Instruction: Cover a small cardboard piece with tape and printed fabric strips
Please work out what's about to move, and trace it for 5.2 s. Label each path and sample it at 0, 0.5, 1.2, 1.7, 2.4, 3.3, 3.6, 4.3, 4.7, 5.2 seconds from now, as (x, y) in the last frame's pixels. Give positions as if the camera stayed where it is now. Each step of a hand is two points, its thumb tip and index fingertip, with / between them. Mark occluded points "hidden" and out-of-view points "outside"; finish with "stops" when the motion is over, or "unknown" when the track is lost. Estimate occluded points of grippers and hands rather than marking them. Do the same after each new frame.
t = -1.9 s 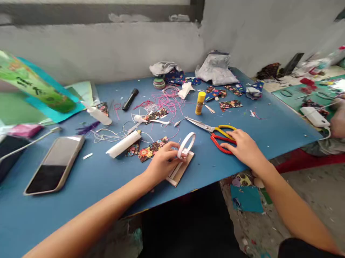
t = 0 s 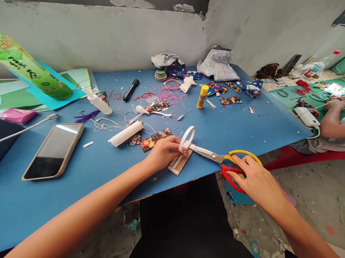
red and yellow scissors: (223, 160) (233, 145) (216, 137) stops
thin white tape roll: (187, 139) (197, 143) (193, 121) (182, 106) (184, 123) (186, 124) (184, 123) (185, 137) (185, 140) (185, 141)
small cardboard piece with tape strips: (180, 161) (182, 158) (183, 154) (187, 146) (178, 146) stops
left hand: (186, 151)/(188, 152) (184, 151)/(188, 155) (186, 144)/(187, 135) (188, 155)/(194, 142) (176, 139)/(177, 142) (183, 144)/(178, 138) (181, 142)/(182, 139) (175, 153)/(178, 157) (173, 152)/(176, 157) (173, 153)/(173, 158)
right hand: (229, 168)/(230, 155) (239, 154)/(242, 145) (201, 114)/(196, 112) (191, 110)/(191, 107) (192, 121)/(186, 119) (195, 118)/(192, 110) (193, 120)/(190, 112) (196, 133)/(188, 131) (194, 135)/(186, 135) (193, 135)/(185, 135)

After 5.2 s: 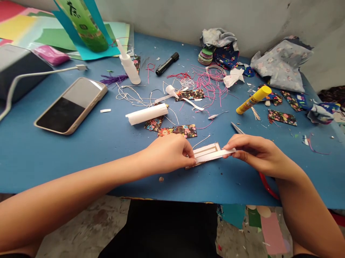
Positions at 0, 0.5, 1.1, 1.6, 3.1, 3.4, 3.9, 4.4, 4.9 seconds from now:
red and yellow scissors: (261, 173) (261, 173) (261, 173) (261, 173) (261, 173) (261, 173) (261, 173) (261, 173) (269, 160)
thin white tape roll: (217, 155) (217, 153) (216, 154) (218, 153) (219, 152) (224, 149) (223, 155) (224, 147) (217, 144)
small cardboard piece with tape strips: (203, 155) (204, 155) (203, 155) (202, 154) (202, 155) (203, 154) (204, 154) (213, 158) (209, 160)
left hand: (194, 162)/(191, 167) (193, 161)/(190, 165) (192, 161)/(190, 164) (190, 161)/(189, 166) (192, 159)/(198, 163) (190, 156)/(197, 162) (197, 159)/(201, 160) (213, 160)/(209, 159) (211, 163)/(209, 161)
right hand: (232, 153)/(222, 150) (231, 152)/(222, 147) (232, 151)/(223, 148) (234, 149)/(226, 146) (239, 149)/(225, 149) (240, 147)/(223, 151) (228, 162)/(214, 164) (279, 162)/(286, 147) (275, 175)/(278, 169)

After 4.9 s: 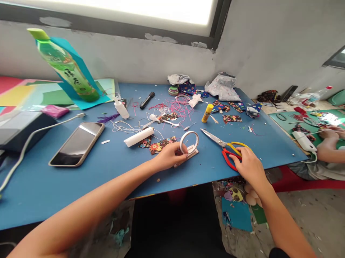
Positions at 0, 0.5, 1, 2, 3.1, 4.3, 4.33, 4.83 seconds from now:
red and yellow scissors: (226, 145) (229, 173) (223, 173) (220, 171) (201, 138) stops
thin white tape roll: (189, 143) (189, 142) (189, 142) (188, 142) (188, 141) (189, 150) stops
small cardboard piece with tape strips: (187, 155) (186, 156) (186, 155) (184, 155) (180, 151) (182, 152) stops
left hand: (188, 156)/(187, 155) (188, 155)/(187, 154) (187, 156)/(186, 155) (187, 155)/(186, 154) (181, 151)/(181, 147) (177, 159)/(179, 162) stops
right hand: (232, 154)/(235, 150) (234, 186)/(236, 170) (227, 183)/(230, 170) (226, 183)/(227, 172) (190, 136)/(184, 133) (194, 150)/(185, 154) stops

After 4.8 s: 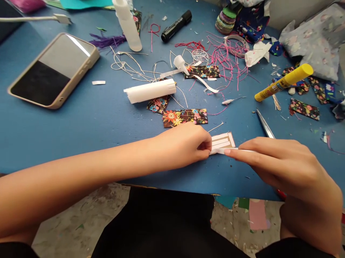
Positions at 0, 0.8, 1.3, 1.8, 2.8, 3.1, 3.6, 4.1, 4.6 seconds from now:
thin white tape roll: (234, 150) (238, 152) (240, 151) (242, 151) (246, 151) (247, 152) (248, 152) (232, 148) (238, 146)
left hand: (205, 151)/(207, 156) (200, 152)/(207, 154) (201, 151)/(207, 154) (203, 150)/(205, 154) (210, 153)/(210, 155) (208, 152)/(212, 151) (209, 153)/(209, 154) (210, 155)/(211, 153) (212, 155)/(216, 151)

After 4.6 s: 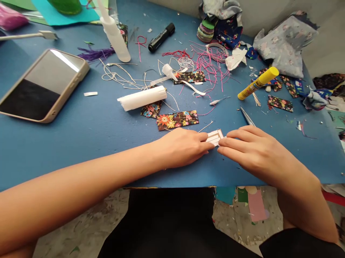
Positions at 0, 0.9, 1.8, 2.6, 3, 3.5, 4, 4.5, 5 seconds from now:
red and yellow scissors: (253, 126) (253, 126) (269, 146) (266, 190) (263, 187) (291, 168) hidden hidden hidden
thin white tape roll: (226, 140) (225, 139) (237, 134) (238, 132) (238, 132) (238, 117) (189, 92) (180, 99) (181, 97)
small cardboard piece with tape strips: (211, 139) (217, 141) (222, 144) (216, 143) (214, 144) (214, 148) (211, 149) (211, 148) (211, 144)
left hand: (205, 150)/(209, 147) (213, 148)/(213, 145) (228, 151)/(221, 148) (223, 148)/(226, 148) (221, 148)/(225, 149) (228, 135)/(225, 136) (208, 108)/(195, 111) (198, 113)/(187, 115) (199, 126)/(204, 128)
right hand: (227, 147)/(222, 151) (230, 147)/(221, 147) (268, 160)/(271, 157) (254, 204)/(265, 185) (257, 194)/(259, 178) (271, 174)/(279, 167) (232, 157)/(231, 139) (219, 153)/(218, 143) (224, 108)/(218, 107)

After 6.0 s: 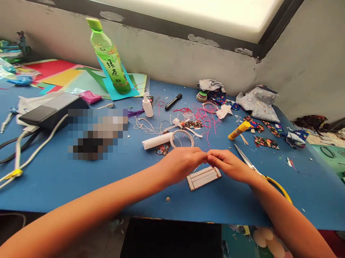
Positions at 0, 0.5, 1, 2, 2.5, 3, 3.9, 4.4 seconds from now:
white paper tube: (157, 140) (162, 139) (166, 138) (199, 170) (199, 169) (193, 177) (199, 183) (197, 178)
left hand: (205, 159)/(207, 154) (188, 138)/(196, 135) (169, 143)/(169, 137) (200, 175)/(199, 164) (198, 168)/(202, 166) (194, 166)/(197, 168) (192, 167)/(194, 171) (195, 167)/(198, 168)
right hand: (207, 154)/(210, 164) (213, 149)/(213, 156) (224, 140)/(226, 144) (201, 181)/(197, 160) (208, 173)/(203, 160) (205, 174)/(199, 162) (206, 168)/(194, 159) (204, 167)/(195, 156)

